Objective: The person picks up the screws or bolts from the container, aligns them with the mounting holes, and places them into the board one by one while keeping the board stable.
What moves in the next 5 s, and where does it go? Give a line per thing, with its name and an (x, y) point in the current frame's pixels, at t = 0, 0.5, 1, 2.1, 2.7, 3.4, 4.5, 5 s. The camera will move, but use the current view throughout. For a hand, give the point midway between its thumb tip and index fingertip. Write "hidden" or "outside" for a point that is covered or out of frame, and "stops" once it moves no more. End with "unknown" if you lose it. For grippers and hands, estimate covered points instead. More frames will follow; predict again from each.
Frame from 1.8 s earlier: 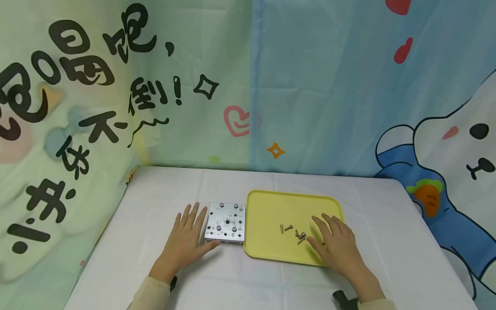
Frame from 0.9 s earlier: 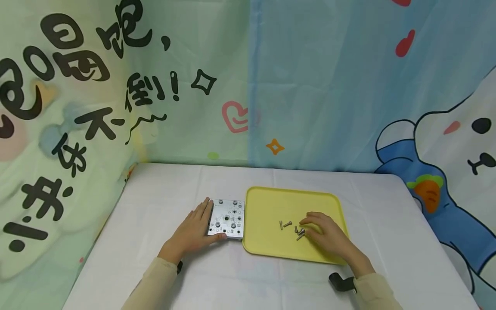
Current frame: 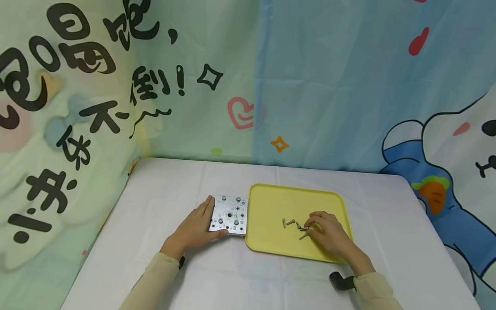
large silver bolt: (304, 229) (299, 225) (281, 217) (233, 211) (232, 213) stops
right hand: (319, 224) (314, 220) (296, 213) (252, 205) (248, 208) (271, 206) (306, 214) (306, 216)

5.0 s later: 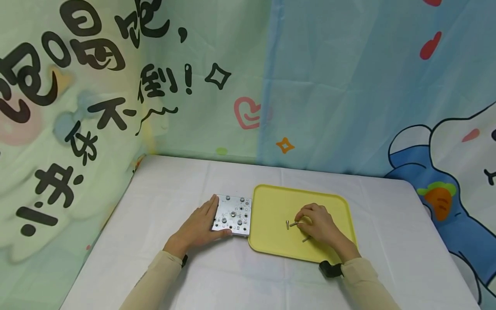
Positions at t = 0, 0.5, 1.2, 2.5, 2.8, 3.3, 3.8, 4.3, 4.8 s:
medium silver bolt: (294, 225) (293, 223) (263, 220) (245, 228) stops
right hand: (310, 219) (309, 217) (281, 216) (266, 221) (280, 218) (313, 215) (320, 222) (319, 223) (311, 219)

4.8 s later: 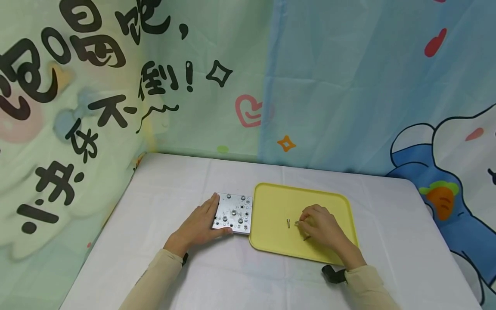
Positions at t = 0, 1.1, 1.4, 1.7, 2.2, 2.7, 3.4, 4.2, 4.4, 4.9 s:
short silver screw: (298, 223) (248, 207) (244, 205) stops
slim silver screw: (307, 238) hidden hidden hidden hidden hidden (307, 237) (303, 232) (301, 230) (292, 219)
right hand: (313, 218) (266, 204) (262, 202) (260, 202) (270, 202) (308, 215) (323, 230) (320, 227) (319, 224) (310, 216)

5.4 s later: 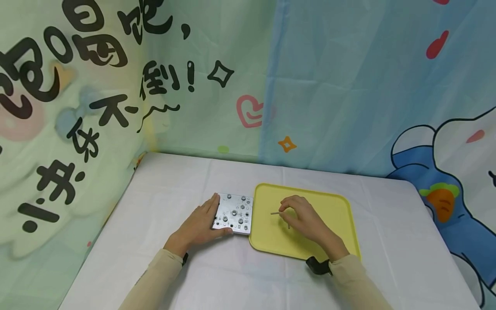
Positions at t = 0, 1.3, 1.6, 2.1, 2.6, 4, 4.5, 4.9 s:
slim silver screw: (275, 213) (249, 214) stops
thin silver screw: (289, 226) (289, 226) (289, 226) (289, 226) (289, 226) (285, 215) (277, 208) (265, 201)
right hand: (294, 210) (267, 208) (266, 207) (289, 206) (301, 212) (301, 209) (293, 203) (281, 197)

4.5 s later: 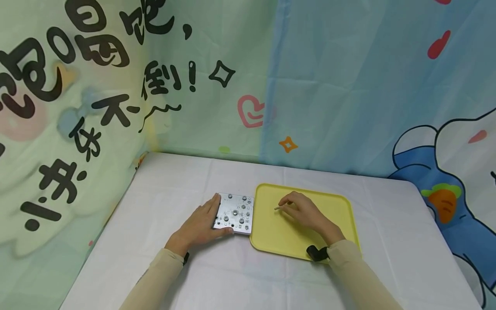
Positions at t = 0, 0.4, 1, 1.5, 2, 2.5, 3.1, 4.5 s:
thin silver screw: (278, 208) (266, 201) (252, 200) stops
right hand: (294, 203) (283, 197) (270, 195) (268, 197) (266, 196) (291, 200) (335, 218) (341, 233)

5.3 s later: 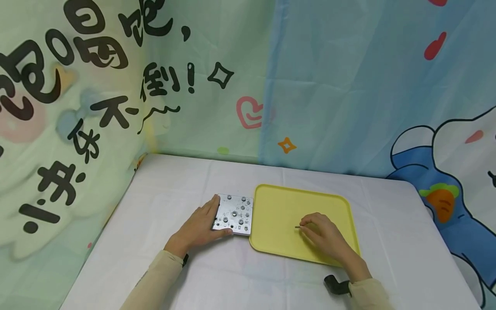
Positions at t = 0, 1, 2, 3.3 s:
dark steel bolt: (298, 227) (245, 217) (233, 226) (232, 227)
right hand: (313, 223) (265, 214) (251, 219) (258, 215)

